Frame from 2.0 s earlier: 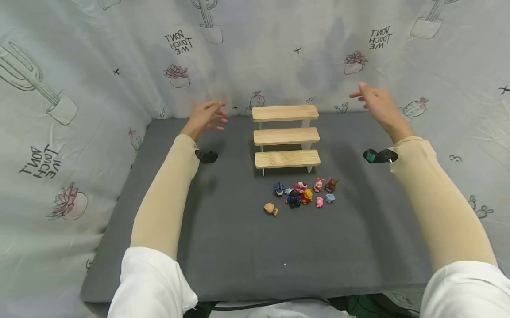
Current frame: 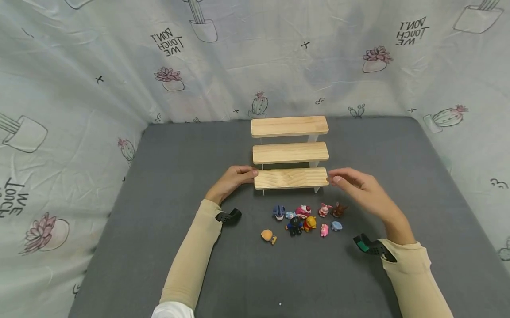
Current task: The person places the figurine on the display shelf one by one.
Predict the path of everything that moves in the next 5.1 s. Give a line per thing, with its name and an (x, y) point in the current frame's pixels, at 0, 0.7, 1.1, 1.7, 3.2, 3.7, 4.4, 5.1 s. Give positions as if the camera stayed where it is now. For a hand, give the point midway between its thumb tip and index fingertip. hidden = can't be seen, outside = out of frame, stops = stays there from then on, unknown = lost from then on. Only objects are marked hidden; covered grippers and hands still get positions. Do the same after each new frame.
blue and white round figurine: (279, 212) (279, 212) (279, 212) (277, 211) (276, 209) (272, 208) (280, 194) (296, 175)
right hand: (330, 180) (291, 195) (276, 210) (273, 215) (271, 211) (270, 209) (276, 194) (295, 176)

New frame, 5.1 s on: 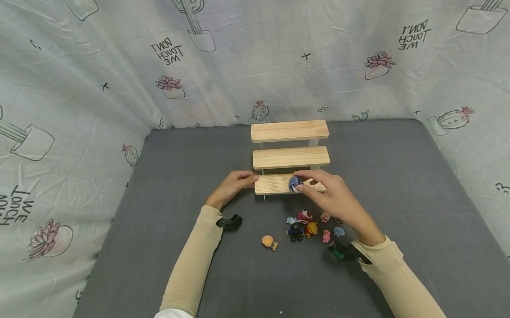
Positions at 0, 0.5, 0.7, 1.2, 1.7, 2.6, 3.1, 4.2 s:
blue and white round figurine: (295, 183) (306, 177) (309, 176) (316, 174) (318, 177) stops
right hand: (294, 183) (307, 175) (309, 174) (317, 172) (317, 174) (318, 179) stops

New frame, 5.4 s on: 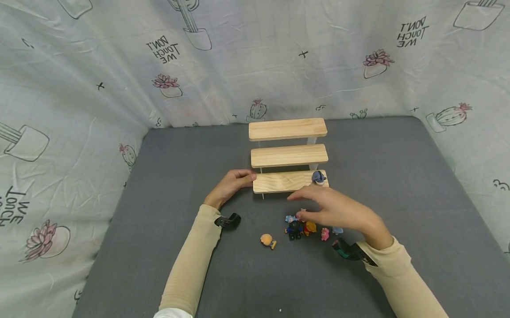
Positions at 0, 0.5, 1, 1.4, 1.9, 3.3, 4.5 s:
black and navy figurine: (295, 230) (295, 230) (295, 230) (293, 228) (294, 227) (290, 214) (296, 182)
right hand: (290, 210) (287, 219) (288, 224) (289, 227) (291, 230) (286, 214) (297, 183)

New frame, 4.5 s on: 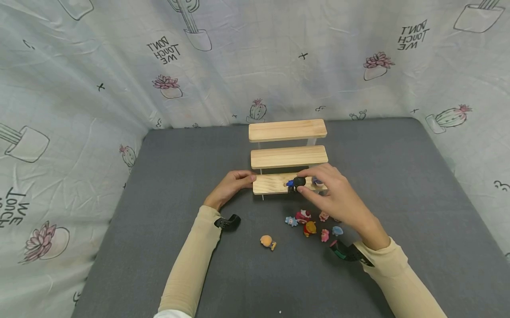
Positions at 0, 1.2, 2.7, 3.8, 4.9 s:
black and navy figurine: (296, 184) (303, 176) (299, 178) stops
right hand: (297, 185) (303, 172) (299, 176) (297, 173) (302, 172)

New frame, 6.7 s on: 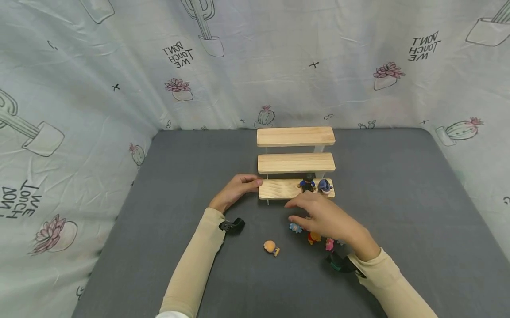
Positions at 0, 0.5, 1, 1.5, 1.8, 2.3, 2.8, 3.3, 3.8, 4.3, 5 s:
small light blue figurine: (296, 228) (296, 228) (296, 228) (294, 226) (294, 226) (293, 227) (287, 223) (285, 223) (286, 222) (285, 222) (282, 213)
right hand: (285, 216) (285, 222) (286, 227) (289, 225) (292, 230) (292, 231) (284, 227) (282, 226) (282, 225) (281, 226) (279, 216)

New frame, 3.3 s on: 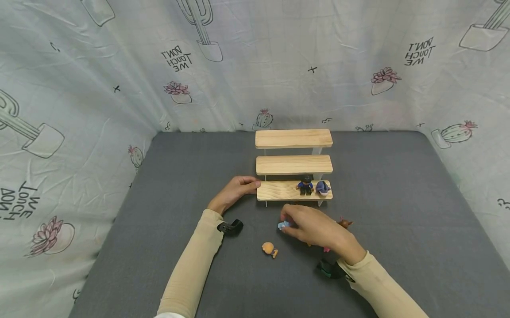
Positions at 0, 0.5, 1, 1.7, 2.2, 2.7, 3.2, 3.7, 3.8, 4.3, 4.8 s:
small light blue figurine: (283, 225) (285, 224) (284, 225) (280, 216) (284, 190) (285, 183) (286, 183) (286, 186) stops
right hand: (280, 228) (280, 228) (279, 229) (277, 218) (281, 192) (283, 185) stops

